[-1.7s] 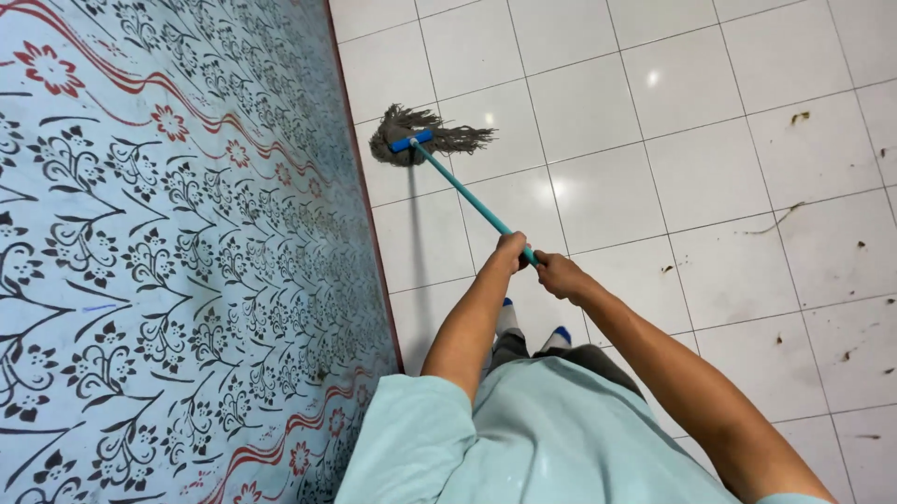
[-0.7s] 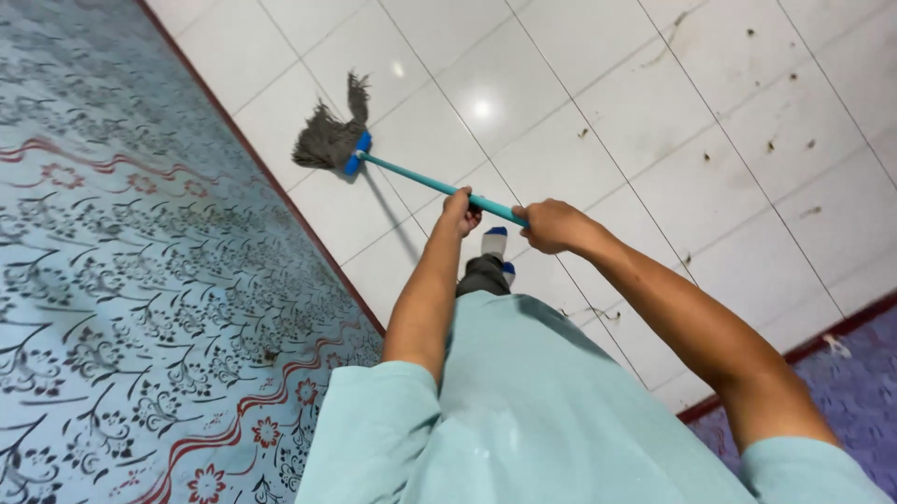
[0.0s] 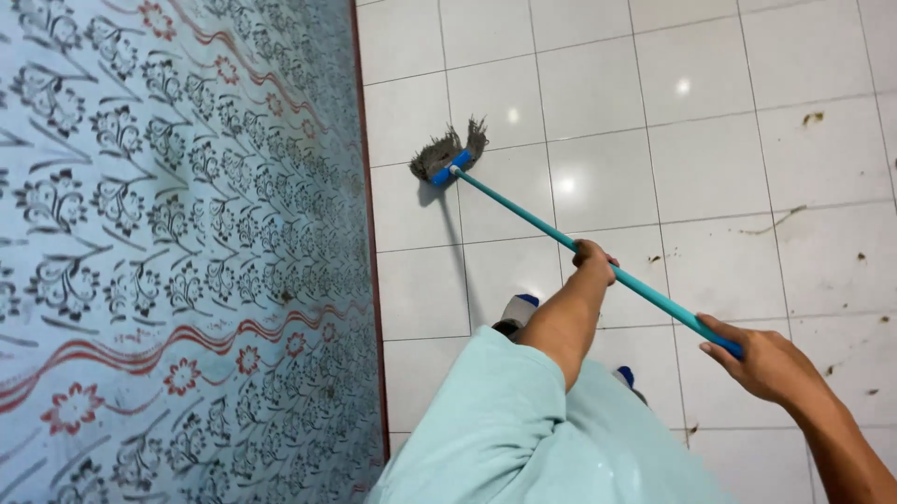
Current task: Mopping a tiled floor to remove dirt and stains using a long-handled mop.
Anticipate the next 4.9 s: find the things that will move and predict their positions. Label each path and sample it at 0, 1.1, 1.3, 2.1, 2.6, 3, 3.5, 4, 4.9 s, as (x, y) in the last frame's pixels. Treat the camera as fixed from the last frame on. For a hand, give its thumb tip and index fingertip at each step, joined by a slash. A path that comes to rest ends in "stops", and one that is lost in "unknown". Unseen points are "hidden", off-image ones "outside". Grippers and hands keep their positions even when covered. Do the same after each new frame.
string mop with teal handle: (540, 225) (493, 262) (445, 243) (564, 258) (530, 209) (427, 175) (457, 207) (626, 265) (603, 222)
left hand: (573, 244)/(598, 247) (538, 259)/(533, 265) (493, 242)/(483, 253) (618, 258)/(585, 265) (575, 210)/(581, 214) (481, 184)/(464, 194) (506, 220)/(488, 224) (674, 279)/(640, 279) (668, 254)/(625, 250)
right hand: (707, 342)/(703, 314) (644, 296)/(628, 278) (569, 284)/(556, 268) (737, 315)/(719, 294) (677, 214)/(674, 212) (529, 202)/(523, 195) (562, 264)/(555, 252) (805, 366)/(786, 343) (768, 304)/(768, 293)

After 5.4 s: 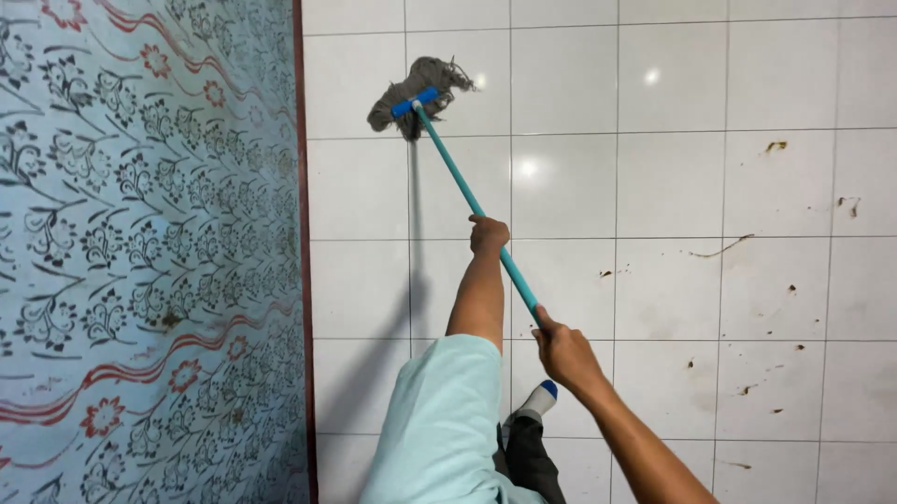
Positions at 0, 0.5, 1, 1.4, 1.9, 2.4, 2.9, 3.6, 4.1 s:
string mop with teal handle: (461, 183) (548, 332) (489, 295) (387, 230) (556, 307) (676, 376) (645, 233) (701, 367) (723, 355)
left hand: (495, 229)/(474, 219) (596, 379)/(562, 362) (551, 330)/(513, 316) (446, 253)/(423, 253) (601, 346)/(573, 334) (727, 448)/(681, 411) (658, 296)/(625, 272) (716, 437)/(681, 400) (738, 427)/(701, 388)
right hand: (541, 334)/(539, 312) outside/(685, 497) (649, 447)/(635, 417) (511, 342)/(502, 322) (715, 490)/(699, 457) outside (726, 426)/(719, 400) outside outside

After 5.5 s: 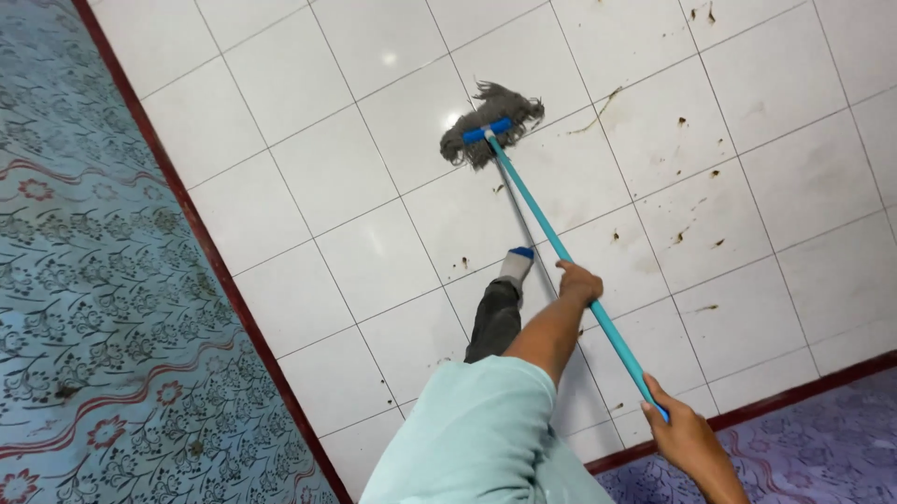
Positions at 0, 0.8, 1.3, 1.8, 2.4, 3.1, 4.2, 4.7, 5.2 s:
string mop with teal handle: (544, 224) (576, 71) (662, 207) (639, 101) (639, 60) (696, 156) (728, 154) (689, 114) (447, 143)
left hand: (591, 283)/(554, 262) (591, 149)/(567, 144) (701, 264)/(657, 245) (677, 168)/(635, 156) (658, 142)/(623, 126) (744, 214)/(694, 199) (781, 184)/(732, 185) (781, 121)/(735, 132) (498, 132)/(482, 151)
right hand: (646, 401)/(646, 373) (698, 214)/(684, 199) (811, 390)/(797, 360) (770, 260)/(758, 240) (741, 228)/(729, 207) (850, 326)/(841, 306) outside unknown

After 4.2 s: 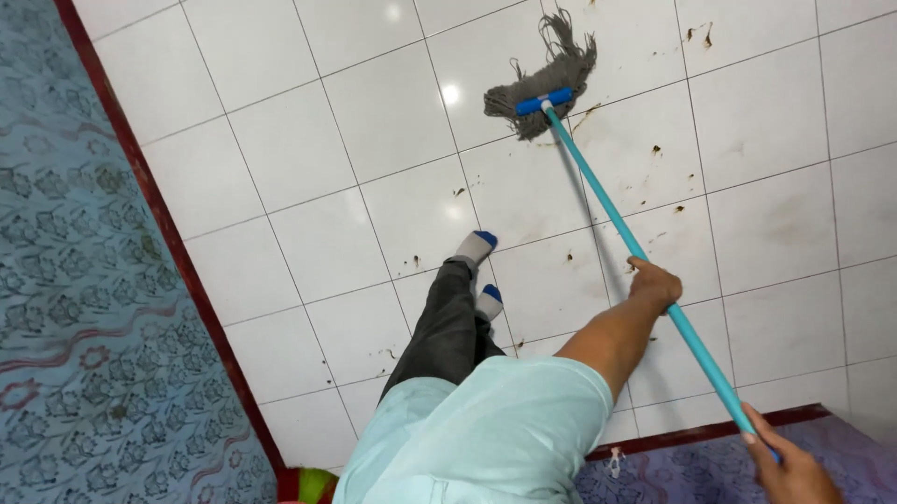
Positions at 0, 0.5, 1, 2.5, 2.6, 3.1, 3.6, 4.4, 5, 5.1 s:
string mop with teal handle: (619, 224) (596, 171) (355, 158) (354, 212) (402, 209) (587, 219) (607, 195) (479, 151) (495, 64) (533, 40)
left hand: (664, 264)/(625, 251) (671, 203)/(635, 199) (398, 160)/(390, 171) (423, 231)/(393, 216) (466, 231)/(434, 214) (614, 256)/(577, 226) (599, 227)/(575, 201) (351, 275)/(355, 293) (325, 104)/(321, 129) (370, 71)/(361, 98)

